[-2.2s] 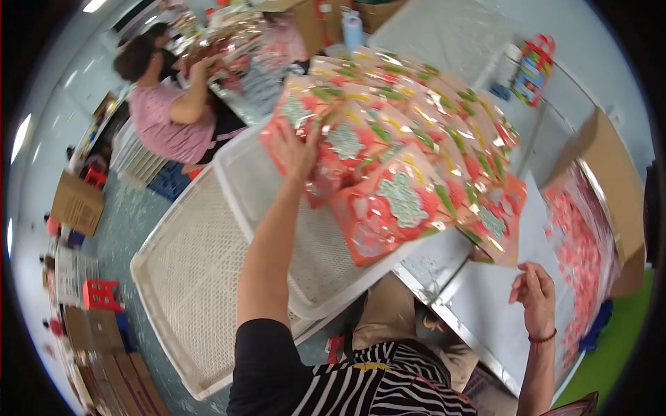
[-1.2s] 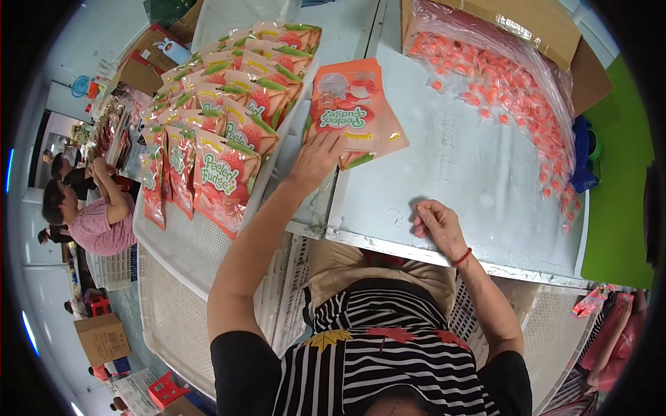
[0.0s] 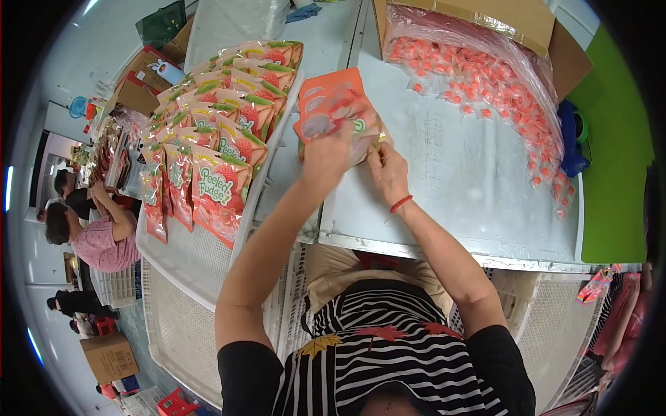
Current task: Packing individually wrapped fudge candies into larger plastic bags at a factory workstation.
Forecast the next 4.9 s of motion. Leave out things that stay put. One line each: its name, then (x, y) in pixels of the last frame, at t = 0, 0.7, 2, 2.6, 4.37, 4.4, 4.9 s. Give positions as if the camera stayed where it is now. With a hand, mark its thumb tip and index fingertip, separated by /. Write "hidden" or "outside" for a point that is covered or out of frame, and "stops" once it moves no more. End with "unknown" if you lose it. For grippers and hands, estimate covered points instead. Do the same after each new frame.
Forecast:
pink fudge pouch with clear window: (343, 123) (393, 131) (411, 193) (380, 211) (347, 208) (347, 208) (338, 208)
small bunch of wrapped red candies: hidden hidden (523, 120) (476, 156) (409, 181) stops
small bunch of wrapped red candies: hidden hidden hidden (526, 160) (514, 181) (510, 182) (489, 185)
left hand: (346, 142)/(345, 136) (424, 190)/(438, 169) (412, 213)/(414, 161) (392, 225)/(372, 176) (363, 215)/(331, 171) (362, 214)/(331, 171) (349, 213)/(321, 172)
right hand: (371, 151)/(372, 156) (433, 163)/(416, 158) (511, 104)/(517, 100) (463, 171)/(474, 146) (526, 178)/(532, 171) (524, 178)/(528, 170) (529, 186)/(530, 173)

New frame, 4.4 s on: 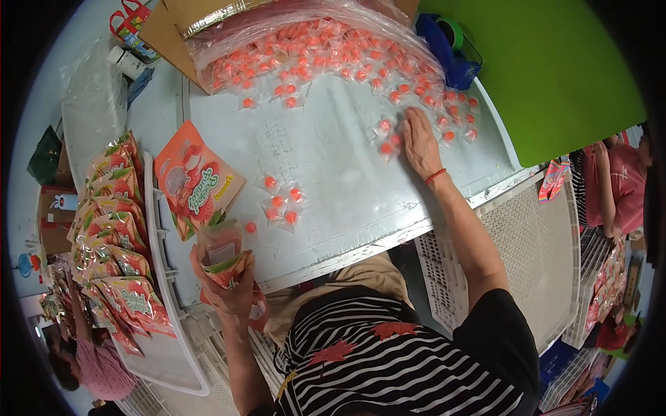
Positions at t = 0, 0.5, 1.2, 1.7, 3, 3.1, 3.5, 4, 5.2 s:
pink fudge pouch with clear window: (227, 270) (220, 274) (217, 272) (222, 277) (218, 280) (219, 282) (219, 273) (220, 273) (244, 238)
small bunch of wrapped red candies: (391, 137) (364, 157) (364, 157) (317, 207) (295, 210) stops
small bunch of wrapped red candies: hidden hidden hidden (385, 87) (335, 121) (335, 119) (332, 123) (335, 122) (267, 199)
left hand: (250, 261)/(197, 245) (239, 266)/(190, 251) (239, 267)/(188, 252) (244, 269)/(193, 256) (241, 272)/(189, 261) (241, 275)/(189, 265) (239, 267)/(190, 254) (242, 264)/(189, 253) (285, 228)/(232, 201)
right hand: (408, 122)/(409, 111) (415, 128)/(413, 113) (415, 115)/(392, 109) (303, 233)/(298, 194) (336, 87)/(333, 87) (352, 84)/(341, 88) (379, 88)/(378, 80) (353, 103)/(348, 91) (237, 190)/(255, 188)

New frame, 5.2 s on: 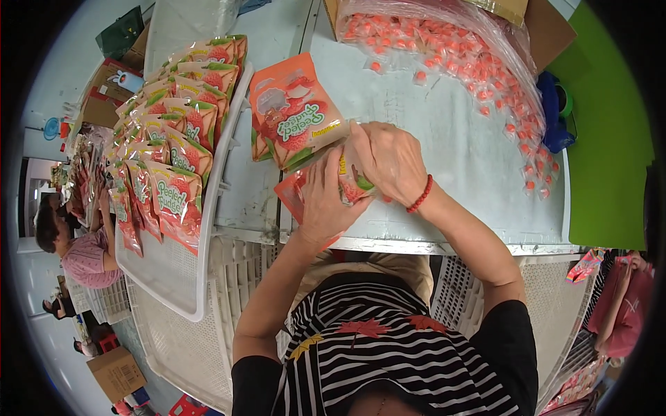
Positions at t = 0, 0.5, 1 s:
pink fudge pouch with clear window: (328, 185) (310, 172) (297, 198)
left hand: (368, 195)/(338, 146) (348, 178)/(287, 137) (325, 195)/(269, 166)
right hand: (354, 138)/(366, 145) (367, 162)/(375, 124) (365, 181)/(370, 159)

